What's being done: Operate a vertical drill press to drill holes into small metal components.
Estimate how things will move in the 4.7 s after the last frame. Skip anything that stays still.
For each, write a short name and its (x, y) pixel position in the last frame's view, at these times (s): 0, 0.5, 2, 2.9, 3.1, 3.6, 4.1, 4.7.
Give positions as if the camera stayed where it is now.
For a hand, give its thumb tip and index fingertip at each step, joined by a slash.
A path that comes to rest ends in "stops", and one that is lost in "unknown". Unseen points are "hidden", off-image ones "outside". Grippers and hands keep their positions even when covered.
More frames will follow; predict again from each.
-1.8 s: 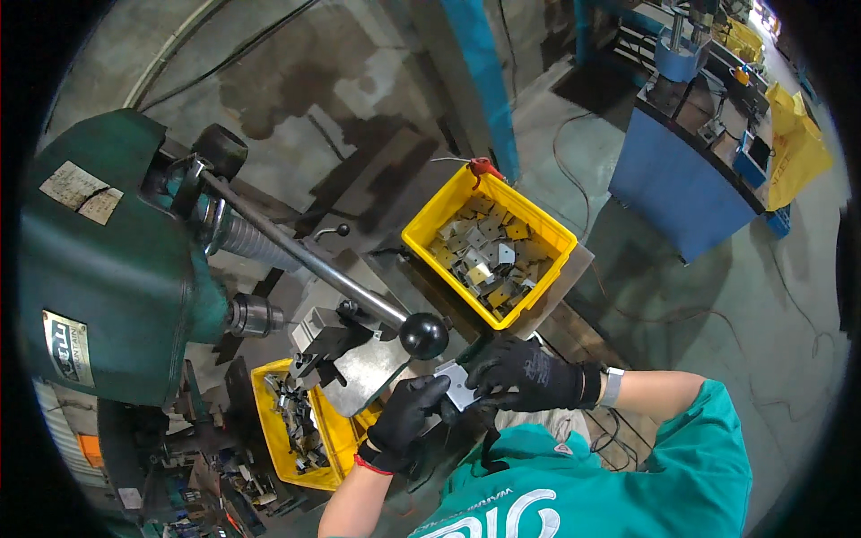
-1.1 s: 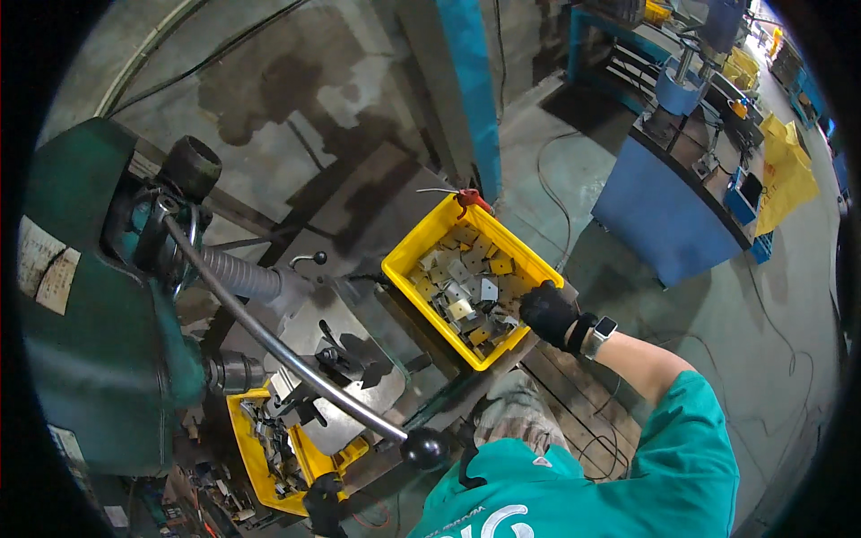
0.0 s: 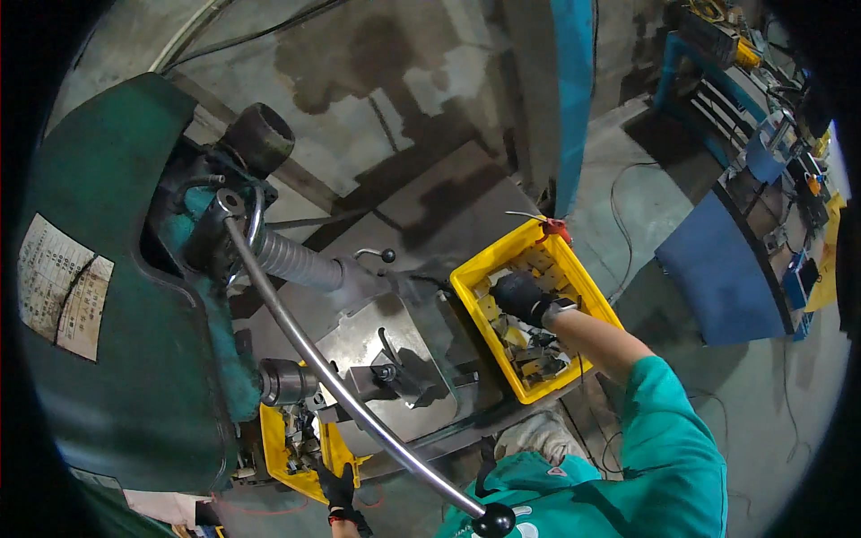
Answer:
drill press feed lever with black knob: (331, 383) (331, 383) (331, 383) (331, 383) (331, 383) (331, 383) (452, 261) (484, 330)
small silver metal bracket: hidden (530, 320) (535, 397) (439, 474) (435, 475) (441, 476) hidden hidden
left hand: (349, 466)/(317, 457) (345, 457)/(316, 450) (338, 458)/(306, 449) (468, 482)/(446, 449) (459, 486)/(443, 468) (454, 491)/(436, 472) (334, 467)/(325, 462) (340, 440)/(311, 421)
right hand: (502, 294)/(499, 294) (537, 329)/(525, 330) (542, 382)/(524, 362) (458, 479)/(434, 467) (468, 478)/(447, 464) (450, 501)/(452, 487) (559, 374)/(557, 365) (576, 381)/(569, 367)

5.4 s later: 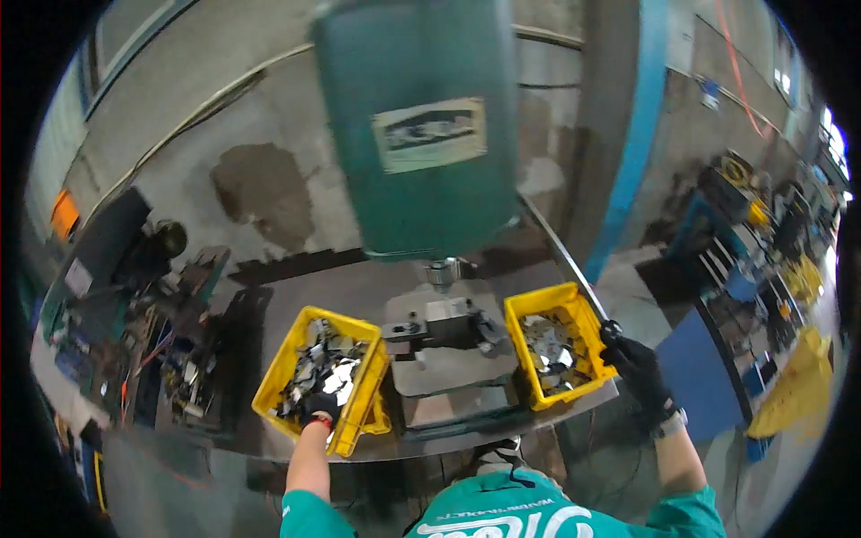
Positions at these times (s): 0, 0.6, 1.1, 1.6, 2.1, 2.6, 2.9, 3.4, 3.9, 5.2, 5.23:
drill press feed lever with black knob: (569, 264) (564, 255) (564, 255) (564, 255) (564, 255) (564, 255) (564, 255) (564, 255) (564, 255) (556, 252) (557, 251)
red air blow gun: (584, 289) (584, 289) (584, 289) (579, 290) (676, 288) (559, 400) (527, 396) (546, 381) (618, 366) (603, 369) (603, 369)
small silver metal bracket: hidden hidden hidden (312, 423) (323, 404) (418, 384) (430, 390) (426, 363) (446, 330) (450, 319) (450, 319)
left hand: (333, 403)/(329, 403) (306, 416)/(292, 411) (289, 407)/(282, 408) (302, 429)/(297, 433) (323, 402)/(315, 398) (419, 380)/(416, 380) (428, 388)/(426, 383) (432, 364)/(425, 362) (452, 339)/(440, 327) (448, 339)/(446, 342) (448, 338)/(446, 341)
right hand: (614, 353)/(607, 346) (628, 373)/(646, 362) (598, 307)/(605, 284) (580, 301)/(581, 300) (674, 308)/(669, 305) (554, 415)/(547, 395) (527, 416)/(526, 396) (543, 397)/(543, 382) (612, 369)/(616, 369) (579, 309)/(580, 266) (579, 308)/(580, 266)

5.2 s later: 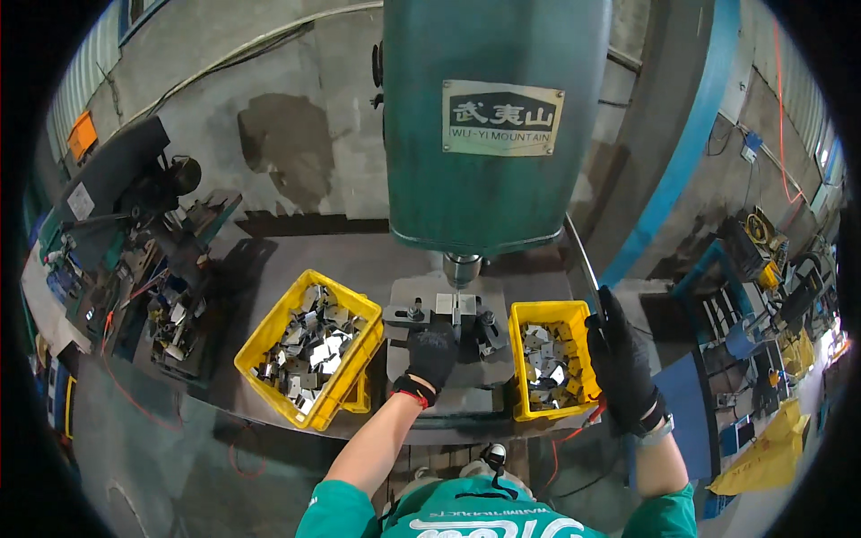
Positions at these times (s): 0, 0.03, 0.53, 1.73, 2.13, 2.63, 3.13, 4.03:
drill press feed lever with black knob: (588, 272) (588, 271) (583, 278) (571, 291) (565, 295) (562, 297) (559, 292) (563, 283)
left hand: (450, 333)/(447, 335) (450, 332)/(447, 335) (457, 319)/(433, 291) (462, 321)/(446, 291) (456, 314)/(447, 295) (454, 313)/(445, 296) stops
right hand: (595, 334)/(606, 292) (594, 334)/(606, 291) (585, 335)/(593, 305) (578, 323)/(569, 319) (566, 323)/(562, 317) (557, 326)/(559, 319) (554, 325)/(556, 316) (561, 329)/(562, 321)

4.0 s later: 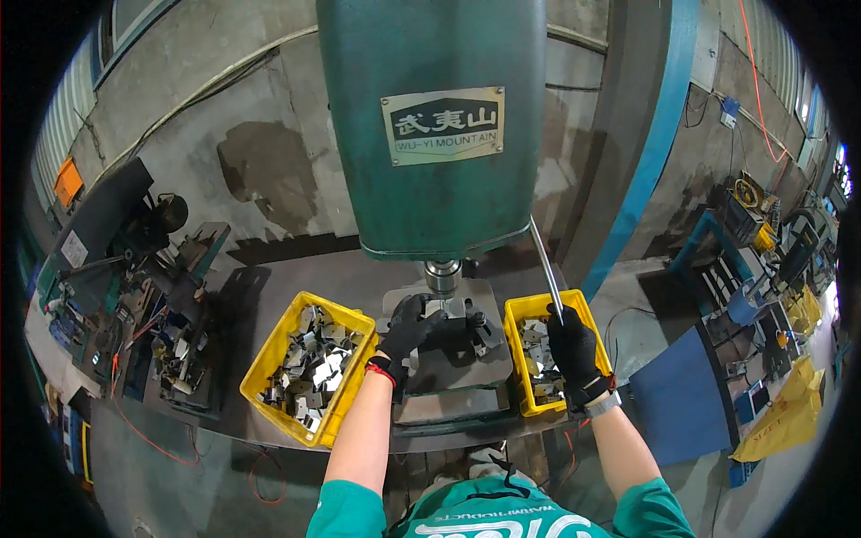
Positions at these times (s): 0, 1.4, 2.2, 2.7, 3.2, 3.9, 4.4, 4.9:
drill press feed lever with black knob: (549, 276) (558, 274) (558, 276) (554, 280) (548, 284) (548, 294) (546, 282) (548, 278)
right hand: (553, 321)/(554, 313) (567, 319)/(563, 315) (566, 323)/(563, 319) (578, 312)/(565, 312) (551, 323)/(550, 316) stops

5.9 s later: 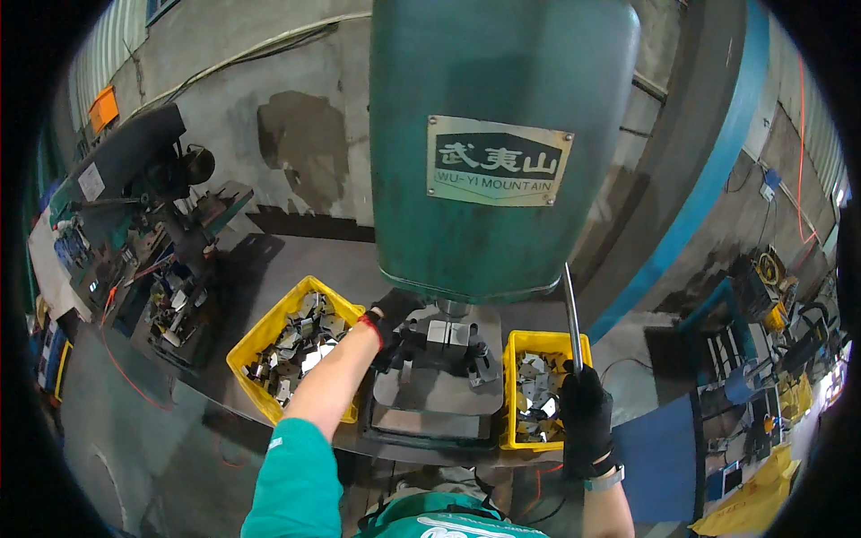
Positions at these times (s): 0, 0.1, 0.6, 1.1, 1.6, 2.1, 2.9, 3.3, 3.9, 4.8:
drill press feed lever with black knob: (573, 323) (574, 325) (567, 311) (567, 313) (566, 310) (570, 314) (568, 320) (563, 327) (559, 336) (560, 323)
small silver metal bracket: (447, 332) (447, 332) (440, 354) (445, 350) (445, 340) (446, 340) (448, 333) stops
left hand: (436, 289)/(440, 287) (427, 303)/(428, 297) (448, 378)/(445, 332) (444, 373)/(449, 346) (444, 365)/(435, 359) (443, 358)/(436, 356) (440, 348)/(429, 312) (448, 343)/(440, 320) stops
right hand: (574, 380)/(573, 372) (581, 376)/(576, 373) (573, 374)/(565, 370) (564, 378)/(568, 368) (574, 371)/(572, 364) (566, 380)/(567, 369) (567, 373)/(565, 366) (563, 365)/(559, 361) (571, 363)/(561, 356) (555, 364)/(552, 357)

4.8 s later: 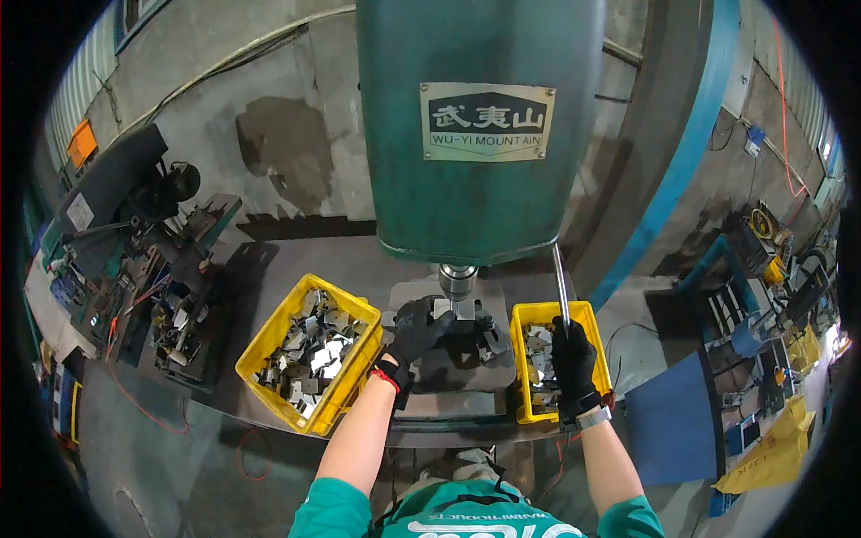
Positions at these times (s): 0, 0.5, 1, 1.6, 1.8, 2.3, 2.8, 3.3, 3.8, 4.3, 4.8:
small silver metal bracket: hidden hidden hidden hidden hidden hidden hidden hidden hidden (294, 368) (366, 385)
left hand: (450, 316)/(443, 300) (453, 313)/(438, 301) (453, 314)/(438, 301) (452, 306)/(449, 294) (450, 305)/(448, 294) (438, 301)/(431, 282) (311, 365)/(305, 355) (325, 385)/(316, 366) (311, 383)/(305, 363) (291, 358)/(294, 346) (363, 383)/(370, 374)
right hand: (563, 330)/(559, 324) (564, 332)/(564, 328) (572, 336)/(573, 330) (580, 339)/(580, 333) (578, 338)/(576, 329) (571, 333)/(568, 325) (566, 330)/(567, 324) (569, 332)/(563, 322) (569, 331)/(560, 324) (557, 337)/(558, 329) (573, 336)/(567, 330)

